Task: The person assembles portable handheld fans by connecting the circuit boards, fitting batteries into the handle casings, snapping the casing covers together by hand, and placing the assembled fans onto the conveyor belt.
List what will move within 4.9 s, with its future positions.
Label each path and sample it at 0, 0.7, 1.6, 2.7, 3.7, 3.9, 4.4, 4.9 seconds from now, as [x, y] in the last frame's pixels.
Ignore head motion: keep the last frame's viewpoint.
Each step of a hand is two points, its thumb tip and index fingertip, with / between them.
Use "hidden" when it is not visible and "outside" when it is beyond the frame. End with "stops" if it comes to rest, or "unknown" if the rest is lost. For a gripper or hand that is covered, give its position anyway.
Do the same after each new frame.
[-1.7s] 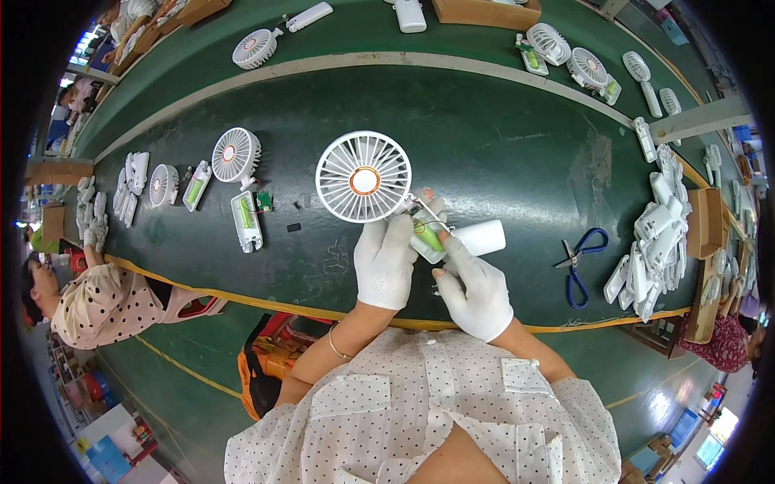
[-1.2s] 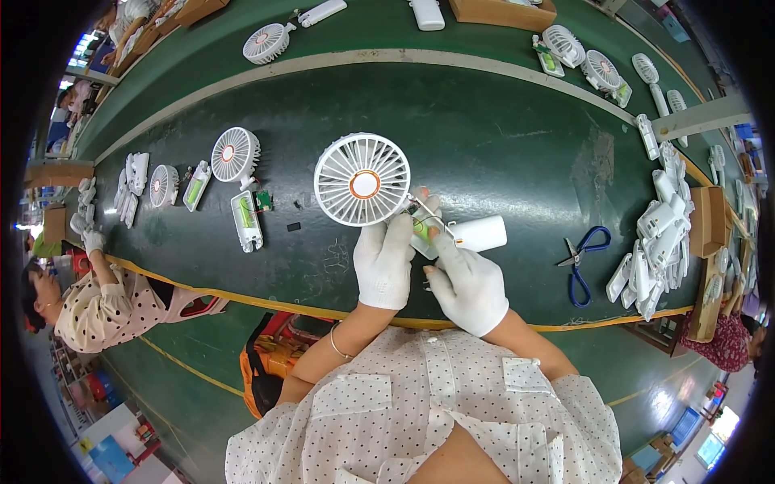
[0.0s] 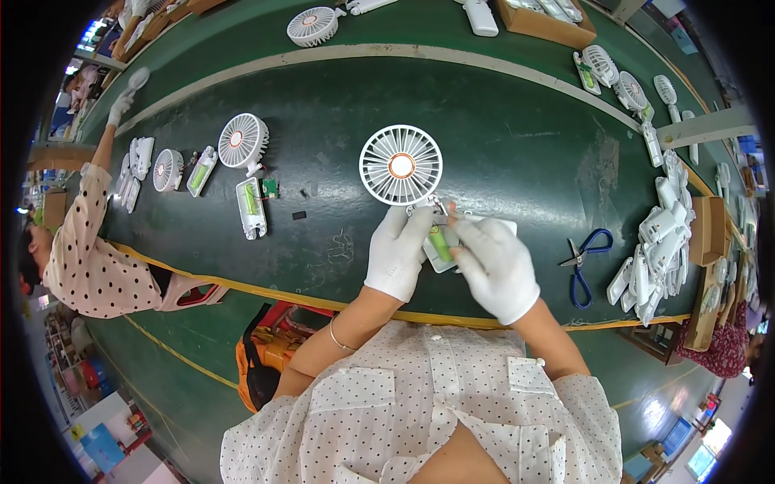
white handheld fan: [414, 190] [385, 192] [397, 194] [426, 189] [425, 187] [415, 195] [451, 217] [455, 202]
white handle cover: [504, 227] [504, 227] [504, 227] [507, 238] [449, 213] [449, 228] [463, 263] [465, 255]
left hand: [420, 212]/[428, 203] [405, 209]/[414, 191] [409, 215]/[413, 193] [431, 200]/[449, 198] [450, 219]/[456, 202] [444, 212]/[450, 195] [466, 252]/[471, 225] [461, 243]/[475, 217]
right hand: [463, 251]/[458, 221] [447, 277]/[447, 233] [437, 259]/[435, 228] [520, 224]/[527, 199] [460, 248]/[463, 213] [456, 254]/[452, 231] [446, 275]/[446, 264] [457, 268]/[447, 281]

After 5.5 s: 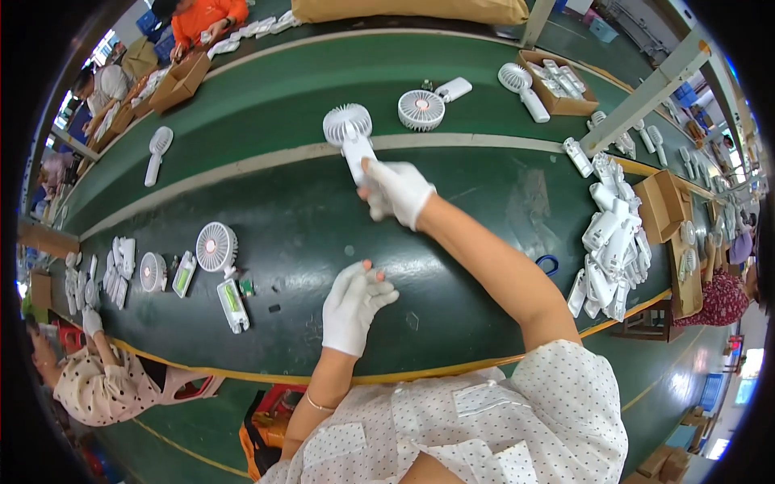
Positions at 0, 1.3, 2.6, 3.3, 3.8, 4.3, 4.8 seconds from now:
white handheld fan: [354, 140] [439, 79] stops
white handheld fan: [431, 104] [364, 257] [371, 259] [361, 262] [383, 259] [371, 301] [429, 237]
white handle cover: [361, 161] [450, 103] stops
empty cardboard box: [660, 206] [660, 206] [660, 206] [696, 194] [315, 22] [241, 58] [241, 58]
cardboard box of white casings: [557, 83] [557, 83] [580, 73] [590, 88] stops
left hand: [358, 276]/[367, 263] [331, 269]/[346, 247] [334, 280]/[348, 259] [357, 271]/[365, 249] [381, 270]/[384, 249] [373, 294]/[343, 256] [398, 280]/[440, 271]
right hand: [364, 167]/[357, 184] [405, 229]/[393, 196] [560, 108]/[558, 105] [672, 227]/[678, 222] [354, 68]/[347, 40] [383, 299]/[361, 268] [457, 193]/[406, 194]

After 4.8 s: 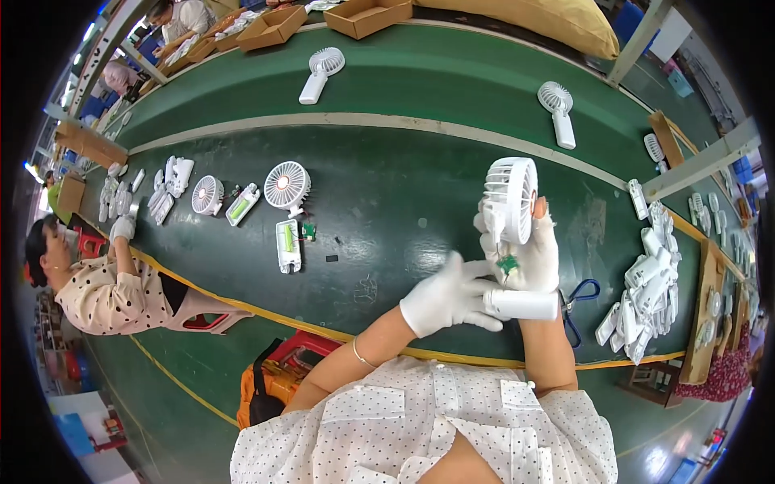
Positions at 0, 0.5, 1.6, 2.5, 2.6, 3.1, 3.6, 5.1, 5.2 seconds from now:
white handheld fan: [512, 230] [506, 249] [462, 260] [463, 255] [477, 271] [458, 256] stops
left hand: [470, 262]/[504, 266] [422, 243]/[458, 245] [460, 272]/[463, 280] [462, 273]/[465, 277] [468, 280]/[478, 285] [456, 266]/[464, 277] [455, 262]/[465, 276] [459, 274]/[464, 280] [458, 274]/[462, 277]
right hand: [545, 199]/[499, 187] [553, 252]/[519, 220] [473, 315]/[457, 303] [476, 310]/[475, 301] [476, 308]/[476, 302] [481, 290]/[477, 283] [477, 287]/[473, 280] [470, 294]/[467, 282] [471, 296]/[468, 281]

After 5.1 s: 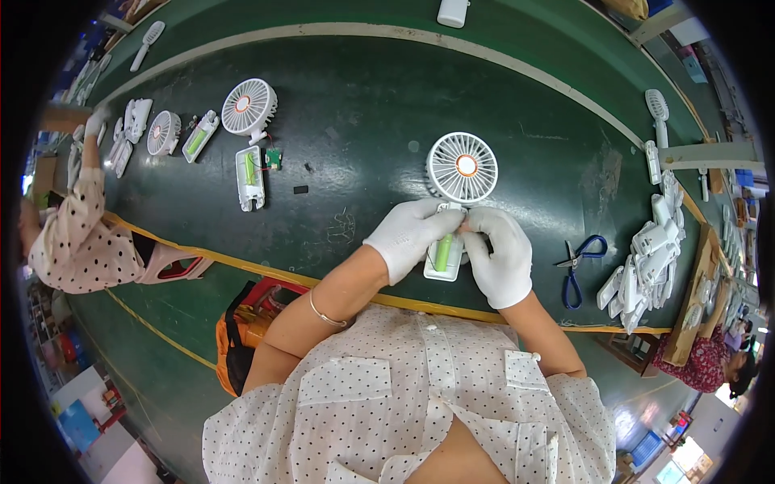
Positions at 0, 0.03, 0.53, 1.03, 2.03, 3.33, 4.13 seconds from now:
white handheld fan: [457, 194] [455, 191] [452, 174] [460, 172] [484, 176] [521, 201] [445, 180]
white handle cover: hidden hidden hidden hidden hidden [624, 290] [514, 200]
left hand: [455, 211]/[460, 217] [454, 211]/[459, 214] [448, 191]/[457, 184] [449, 189]/[458, 181] [455, 222]/[453, 203] [438, 212]/[439, 190] [420, 212]/[420, 192]
right hand: [468, 236]/[466, 221] [469, 238]/[468, 219] [463, 223]/[469, 208] [468, 218]/[471, 211] [468, 215]/[468, 198] [607, 299]/[618, 294] [538, 212]/[555, 185]

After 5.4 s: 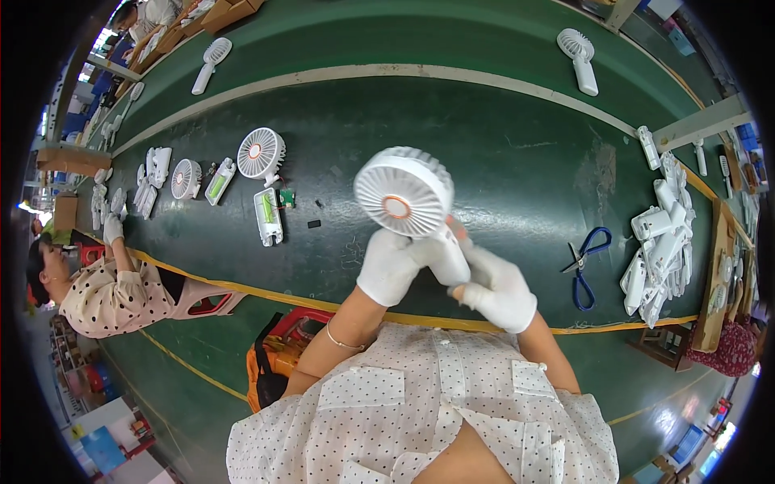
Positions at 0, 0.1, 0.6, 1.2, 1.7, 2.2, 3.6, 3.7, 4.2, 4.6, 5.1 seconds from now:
white handheld fan: [417, 212] [441, 225] [419, 206] [519, 27] [570, 56] stops
white handheld fan: [264, 178] [264, 178] [264, 178] [276, 162] [462, 185] [488, 182] [455, 209] [460, 215] [460, 218] stops
white handle cover: [447, 258] [457, 268] [415, 258] [529, 44] [575, 63] stops
left hand: [438, 240]/[446, 221] [452, 259]/[460, 232] [460, 241]/[464, 223] [300, 196]/[260, 181] [469, 252]/[471, 232] [491, 286]/[498, 261] [451, 222]/[461, 230] [453, 226]/[463, 234] [448, 225]/[466, 237] [448, 226]/[467, 237] [447, 229]/[460, 239]
right hand: [455, 290]/[447, 259] [446, 287]/[444, 272] [455, 261]/[449, 275] [526, 68]/[524, 48] [471, 160]/[445, 160] [518, 157]/[477, 145] [479, 275]/[469, 264] [482, 265]/[474, 255] [482, 243]/[477, 231] [476, 244]/[474, 240] [471, 255]/[464, 247]

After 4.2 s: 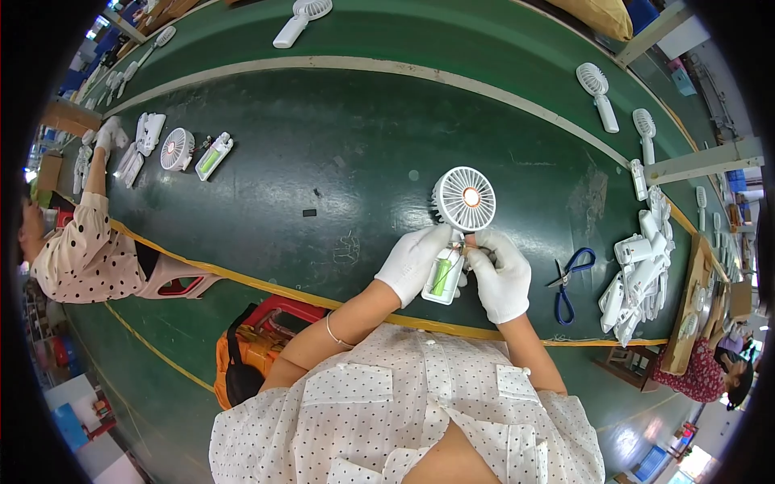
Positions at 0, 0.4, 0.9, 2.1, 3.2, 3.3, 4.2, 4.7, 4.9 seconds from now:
white handheld fan: [458, 225] [456, 226] [455, 228] [446, 199] [417, 204] [412, 201] [436, 193] [420, 220] [440, 228]
white handle cover: hidden hidden hidden hidden [545, 195] [546, 190] [458, 236] [461, 263] [462, 274]
left hand: [447, 230]/[462, 244] [447, 231]/[463, 244] [446, 234]/[456, 245] [453, 240]/[456, 228] [432, 239]/[436, 219] [428, 234]/[429, 215] [441, 230]/[441, 211] [440, 247]/[440, 214] [451, 267]/[453, 235]
right hand: [476, 251]/[473, 240] [471, 252]/[471, 247] [466, 261]/[462, 254] [465, 248]/[469, 241] [563, 201]/[562, 182] [557, 199]/[559, 177] [463, 259]/[472, 223] [453, 272]/[454, 254] [448, 291]/[447, 264]

